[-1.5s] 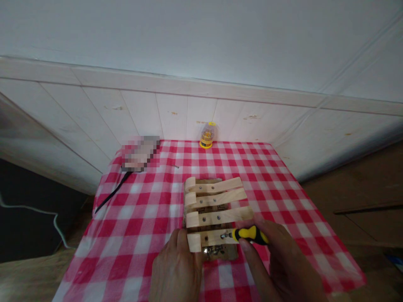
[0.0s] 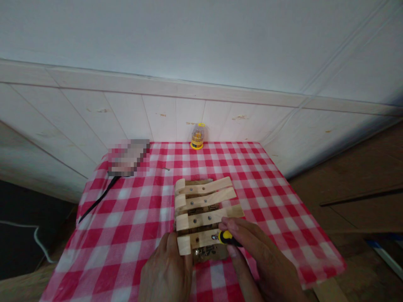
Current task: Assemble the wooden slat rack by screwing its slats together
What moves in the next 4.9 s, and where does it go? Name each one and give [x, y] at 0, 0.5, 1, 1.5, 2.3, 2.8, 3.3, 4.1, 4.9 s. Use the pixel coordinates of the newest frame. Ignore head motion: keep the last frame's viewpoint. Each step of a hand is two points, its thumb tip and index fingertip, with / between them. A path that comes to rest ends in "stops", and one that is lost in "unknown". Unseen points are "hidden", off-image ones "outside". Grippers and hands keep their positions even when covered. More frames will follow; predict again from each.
yellow and black screwdriver: [227, 237] [235, 233] [236, 227] [235, 228] [237, 232] [233, 234] [236, 235] [238, 232] [235, 236]
right hand: [240, 247]/[226, 225] [239, 241]/[233, 215] [240, 232]/[238, 212] [239, 235]/[236, 212] [242, 241]/[237, 219] [244, 242]/[237, 220] [246, 244]/[235, 220] [241, 235]/[242, 220] [235, 237]/[231, 218]

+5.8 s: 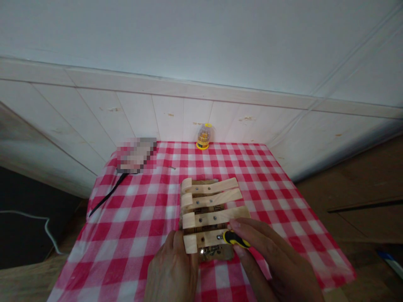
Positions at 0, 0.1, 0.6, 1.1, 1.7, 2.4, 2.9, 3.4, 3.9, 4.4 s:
yellow and black screwdriver: [234, 239] [235, 238] [247, 232] [233, 168] [174, 160] [176, 161] [188, 159] [251, 217] [257, 217] [223, 222]
small metal screw: [173, 168] [173, 168] [173, 168] [173, 168] hidden hidden hidden [223, 221] [228, 219] [206, 237]
right hand: [243, 246]/[229, 226] [244, 246]/[231, 225] [246, 236]/[246, 218] [229, 170]/[211, 165] [174, 166]/[174, 165] [171, 172]/[172, 165] [186, 163]/[184, 165] [228, 218]/[228, 225] [232, 217]/[231, 225] [215, 236]/[208, 242]

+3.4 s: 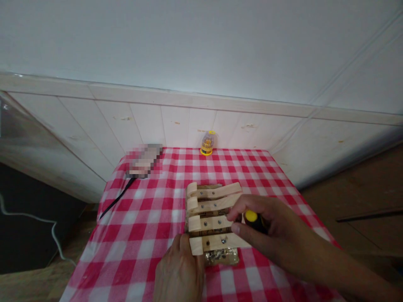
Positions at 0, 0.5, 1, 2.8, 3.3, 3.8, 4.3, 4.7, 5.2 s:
yellow and black screwdriver: [254, 220] [260, 220] [228, 226] hidden [226, 196] [231, 228] [221, 229] [220, 234] [218, 238]
small metal screw: [228, 222] [233, 220] [211, 240] hidden [209, 244] [209, 244] [209, 244] [209, 244] hidden
left hand: [189, 242]/[194, 246] [188, 243]/[192, 245] [189, 242]/[193, 245] [189, 240]/[193, 237] [189, 241]/[193, 246] [189, 238]/[192, 242] stops
right hand: [233, 220]/[233, 227] [236, 220]/[235, 228] [221, 239]/[213, 245] unknown

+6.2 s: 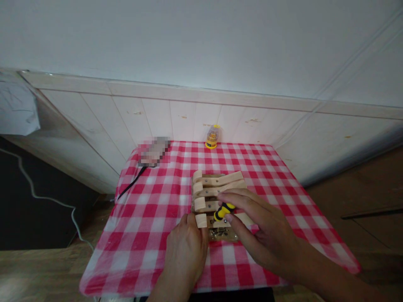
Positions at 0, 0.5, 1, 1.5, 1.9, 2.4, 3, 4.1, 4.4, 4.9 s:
yellow and black screwdriver: [223, 211] [222, 210] [227, 213] [222, 211] [222, 215] [224, 216] [223, 218] [248, 169] [265, 187] [282, 195]
small metal screw: hidden hidden hidden hidden hidden hidden hidden [206, 215] [198, 201] [205, 190]
left hand: [198, 220]/[199, 220] [199, 221]/[199, 221] [199, 220]/[198, 221] [199, 220]/[199, 220] [199, 220]/[199, 220] [198, 220]/[199, 221] [198, 219]/[199, 221] [187, 228]/[190, 209] [179, 205]/[190, 197] [189, 174]/[196, 166]
right hand: [234, 213]/[217, 199] [226, 213]/[217, 201] [223, 215]/[226, 211] [220, 218]/[211, 202] [222, 214]/[210, 212] [219, 216]/[221, 218] [232, 220]/[211, 210] [221, 177]/[228, 177] [234, 190]/[241, 191] [264, 188]/[256, 183]

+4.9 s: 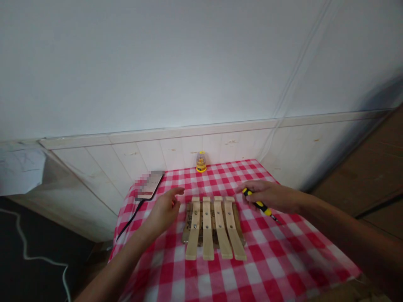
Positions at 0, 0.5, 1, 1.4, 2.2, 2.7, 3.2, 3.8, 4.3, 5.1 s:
yellow and black screwdriver: [259, 204] [186, 189] [176, 205] [169, 200] [181, 202] [184, 201] [186, 201] stops
left hand: [181, 201]/[186, 191] [194, 198]/[193, 195] [180, 200]/[180, 202] [174, 199]/[173, 198] [186, 206]/[186, 205] [188, 206]/[183, 196] [187, 206]/[182, 190] [188, 208]/[184, 191] stops
right hand: [243, 201]/[237, 197] [186, 186]/[190, 173] [225, 207]/[224, 198] [223, 183]/[218, 180] [228, 178]/[220, 188] [211, 206]/[212, 185] [210, 207]/[214, 181] [210, 207]/[212, 184] [211, 207]/[212, 185] [213, 200]/[213, 194]

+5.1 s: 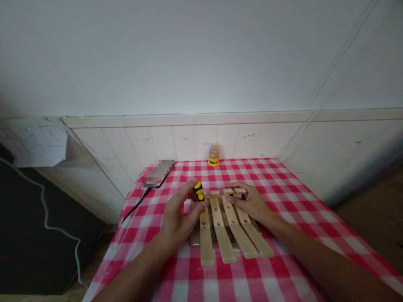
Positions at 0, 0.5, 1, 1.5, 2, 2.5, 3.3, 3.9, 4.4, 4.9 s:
yellow and black screwdriver: [200, 192] [200, 192] [192, 191] [196, 201] [201, 208] [201, 204] [201, 199] [194, 190] [195, 180] [194, 180]
small metal screw: hidden hidden [203, 210] hidden hidden hidden hidden [203, 203] stops
left hand: [201, 201]/[194, 180] [200, 200]/[194, 178] [195, 200]/[185, 177] [200, 210]/[191, 186] [201, 217]/[194, 198] [201, 213]/[194, 194] [201, 208]/[197, 186] [199, 200]/[185, 177] [202, 189]/[192, 164] [200, 187]/[188, 166]

